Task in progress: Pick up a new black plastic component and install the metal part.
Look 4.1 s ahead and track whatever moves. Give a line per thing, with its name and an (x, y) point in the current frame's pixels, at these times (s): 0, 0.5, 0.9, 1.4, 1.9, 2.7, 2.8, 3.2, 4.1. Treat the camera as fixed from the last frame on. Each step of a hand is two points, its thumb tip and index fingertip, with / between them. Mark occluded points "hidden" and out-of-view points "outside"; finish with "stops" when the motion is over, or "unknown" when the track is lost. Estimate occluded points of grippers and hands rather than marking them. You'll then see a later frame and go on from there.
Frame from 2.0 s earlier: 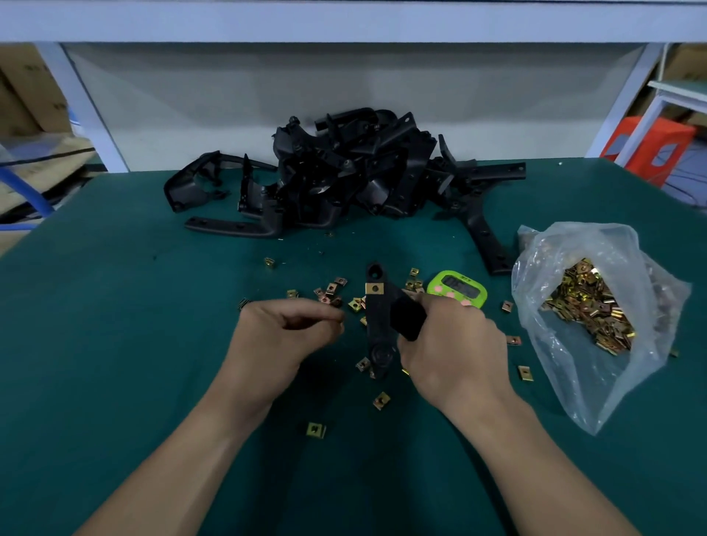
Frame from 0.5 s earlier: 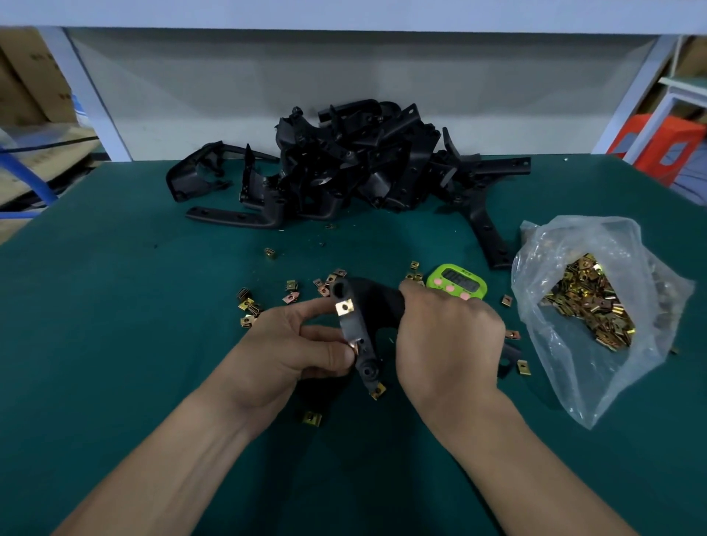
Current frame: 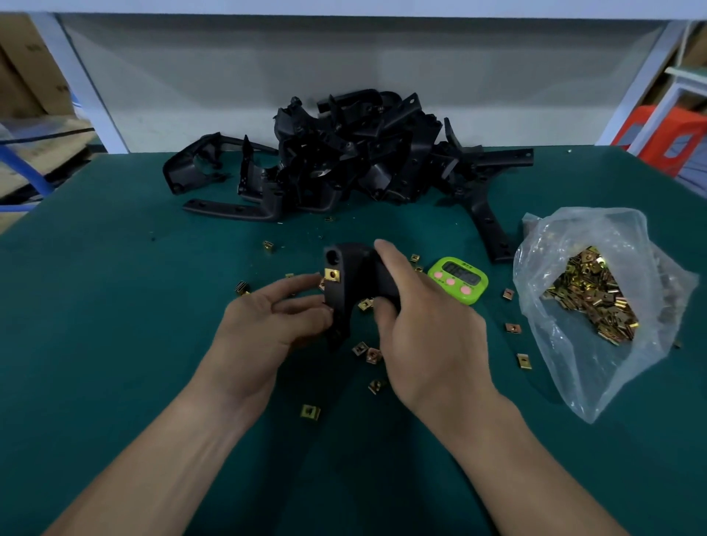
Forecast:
black plastic bracket: (362, 279) (367, 277) (379, 278) (374, 285) (381, 295) (371, 317) (377, 308) (391, 290) (392, 303)
brass clip nut: (350, 327) (346, 312) (343, 300) hidden hidden hidden hidden hidden (367, 333)
left hand: (329, 318)/(326, 283) (355, 311)/(344, 260) (359, 299)/(355, 329) (341, 295)/(356, 320) (381, 315)/(359, 348) (383, 340)/(331, 369) (384, 321)/(342, 364) (343, 296)/(359, 309) (364, 333)/(367, 336)
right hand: (372, 294)/(384, 231) (385, 293)/(393, 245) (388, 296)/(389, 275) (380, 300)/(387, 295) (374, 318)/(386, 306) (366, 350)/(385, 352) (362, 336)/(380, 343) (389, 306)/(399, 305) (396, 317)/(404, 294)

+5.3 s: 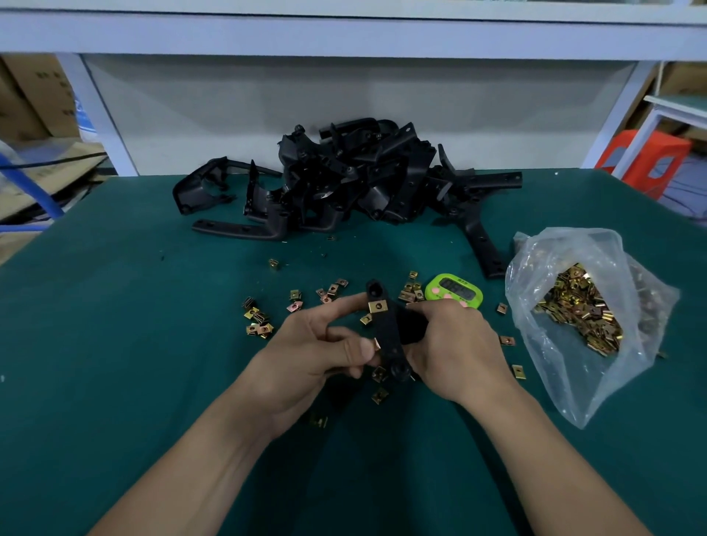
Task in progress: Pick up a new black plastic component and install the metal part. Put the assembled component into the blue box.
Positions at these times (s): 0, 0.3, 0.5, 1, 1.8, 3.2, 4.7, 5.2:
black plastic bracket: (395, 326) (392, 326) (389, 326) (400, 312) outside hidden hidden hidden
brass clip nut: (376, 345) (377, 354) (412, 360) (527, 381) outside hidden hidden hidden
left hand: (387, 355)/(385, 297) (383, 360)/(376, 301) (382, 357)/(383, 310) (375, 330)/(374, 362) outside outside (290, 302)/(304, 279) (295, 304)/(308, 290)
right hand: (398, 342)/(395, 321) (400, 338)/(404, 325) (419, 329)/(415, 326) (417, 321)/(421, 311) outside outside (345, 203)/(328, 205) (360, 230)/(389, 211)

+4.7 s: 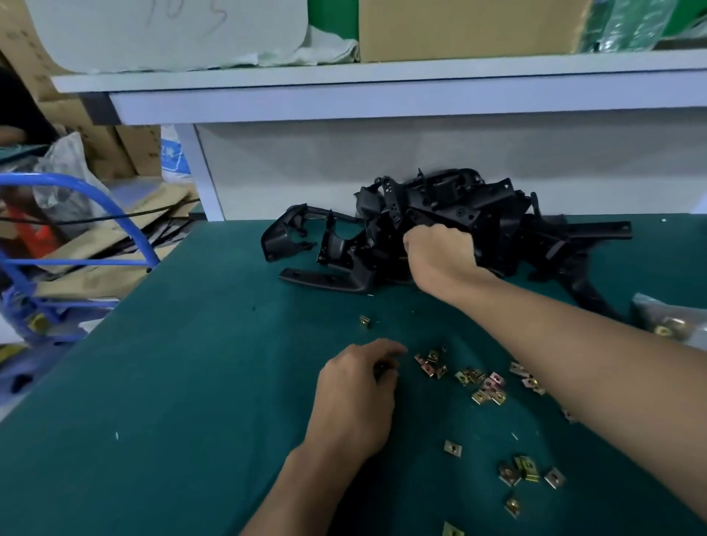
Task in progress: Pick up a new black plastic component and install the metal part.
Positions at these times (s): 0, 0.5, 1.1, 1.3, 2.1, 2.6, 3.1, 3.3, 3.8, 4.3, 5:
black plastic bracket: hidden hidden (466, 256) (466, 257) (519, 304) (473, 401) (506, 376) (506, 378) (496, 383) (487, 390) (471, 388)
brass clip nut: hidden hidden hidden hidden hidden hidden hidden hidden (449, 397) (451, 384) (435, 378)
left hand: (390, 369)/(406, 345) (396, 372)/(409, 357) (390, 380)/(403, 371) (384, 378)/(410, 359) (390, 378)/(419, 360) (427, 394)/(437, 368) (481, 444)/(470, 426) (468, 438)/(463, 437) (442, 396)/(450, 389) (439, 382)/(451, 371) (429, 378)/(434, 360)
right hand: (441, 258)/(422, 260) (455, 287)/(483, 265) (463, 291)/(475, 275) (472, 262)/(512, 255) (518, 371)/(528, 302) (519, 416)/(496, 360) (515, 396)/(523, 374) (516, 397)/(524, 379) (509, 401)/(516, 385) (504, 412)/(505, 389) (484, 406)/(473, 367)

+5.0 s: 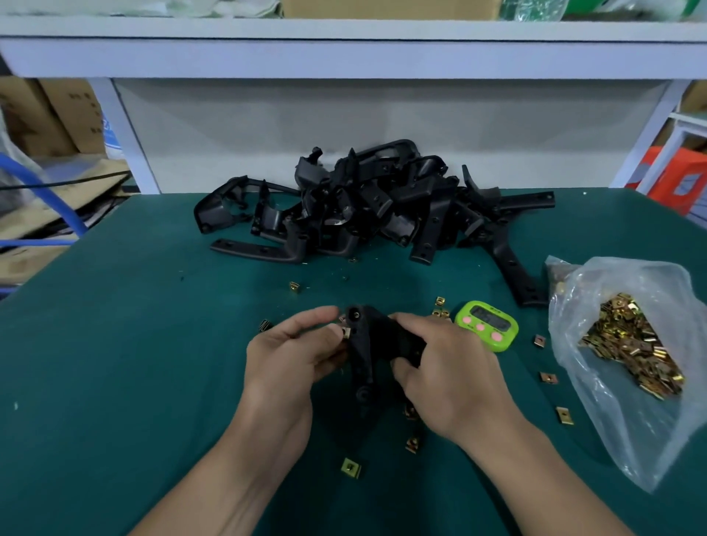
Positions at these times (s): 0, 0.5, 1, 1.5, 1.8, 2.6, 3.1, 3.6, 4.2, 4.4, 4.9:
black plastic bracket: (380, 340) (380, 340) (387, 331) (413, 315) (410, 319) (406, 324) (405, 323) (418, 320) (425, 353) (431, 349) (427, 343)
brass clip nut: (345, 332) (356, 336) (361, 329) (394, 296) (390, 299) (383, 307) (382, 307) (397, 302) (403, 319) (412, 316) (409, 313)
left hand: (340, 332)/(343, 315) (348, 335)/(365, 322) (380, 345)/(385, 352) (350, 349)/(364, 333) (349, 354)/(357, 351) (338, 323)/(358, 325) (345, 349)/(358, 333) (344, 340)/(355, 329) (409, 413)/(405, 379) (421, 442)/(428, 413) (386, 373)/(398, 362)
right hand: (394, 357)/(386, 322) (394, 359)/(390, 341) (399, 350)/(395, 335) (423, 336)/(423, 322) (421, 341)/(419, 324) (418, 341)/(418, 327) (418, 343)/(416, 327) (420, 338)/(430, 328) (410, 368)/(428, 375) (424, 364)/(440, 367) (413, 348)/(433, 350)

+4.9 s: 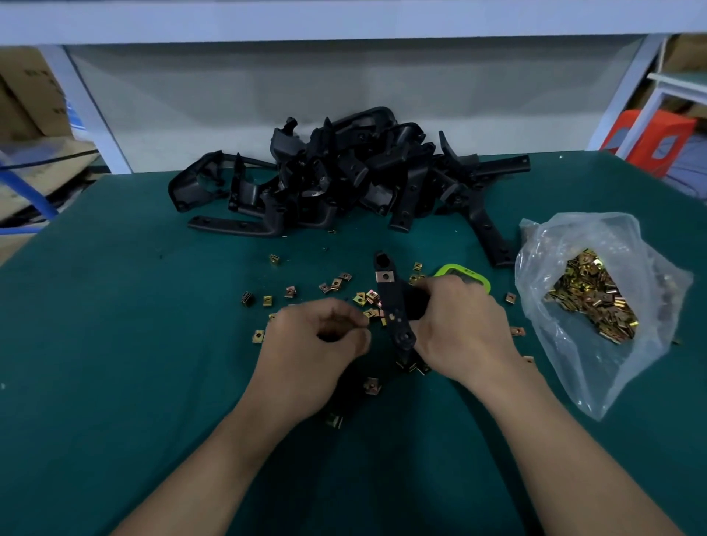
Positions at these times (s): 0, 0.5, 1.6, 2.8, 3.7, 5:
black plastic bracket: (402, 304) (397, 304) (390, 307) (387, 310) (383, 303) (363, 284)
brass clip nut: (384, 276) (379, 282) (371, 291) (366, 307) (359, 294) (334, 273)
brass clip nut: hidden (360, 318) (363, 325) (372, 347) hidden (329, 311)
left hand: (364, 332)/(373, 321) (362, 320)/(362, 301) (368, 338)/(368, 318) (372, 360)/(371, 343) (378, 338)/(369, 337) (353, 308)/(345, 336)
right hand: (390, 309)/(408, 309) (393, 314)/(404, 301) (397, 316)/(406, 303) (426, 315)/(418, 311) (430, 310)/(414, 305) (378, 311)/(372, 250)

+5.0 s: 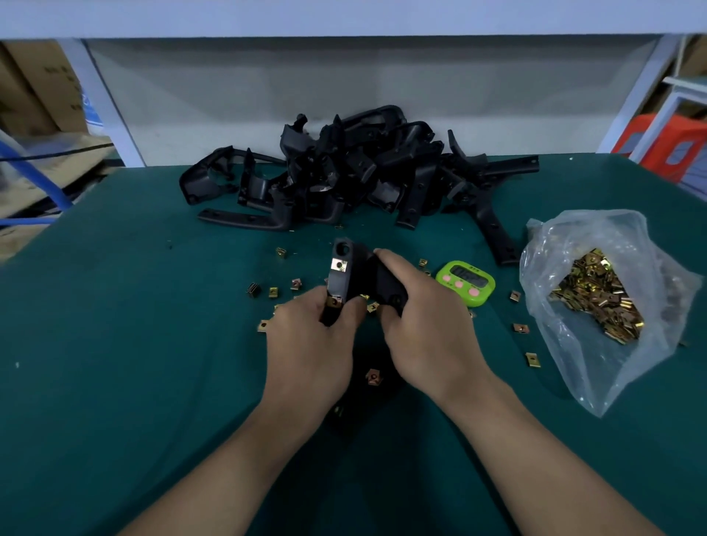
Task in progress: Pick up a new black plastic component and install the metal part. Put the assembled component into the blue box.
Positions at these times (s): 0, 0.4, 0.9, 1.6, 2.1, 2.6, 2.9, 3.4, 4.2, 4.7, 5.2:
black plastic bracket: (368, 276) (413, 270) outside hidden hidden hidden hidden hidden hidden hidden hidden
black plastic bracket: hidden hidden hidden hidden hidden hidden hidden (334, 166) (343, 258) (375, 266) (358, 269)
brass clip nut: (339, 264) (384, 241) hidden hidden hidden hidden hidden hidden hidden hidden hidden
brass clip nut: (334, 302) (367, 285) outside hidden hidden hidden hidden hidden hidden hidden hidden
left hand: (357, 300)/(349, 327) (383, 281)/(390, 310) outside outside outside (479, 248)/(513, 241) (343, 288)/(334, 267) (332, 266)/(341, 263) (333, 275)/(334, 270) (349, 284)/(343, 249) (341, 258)/(360, 246)
right hand: (382, 303)/(378, 243) (416, 314)/(408, 243) outside unknown

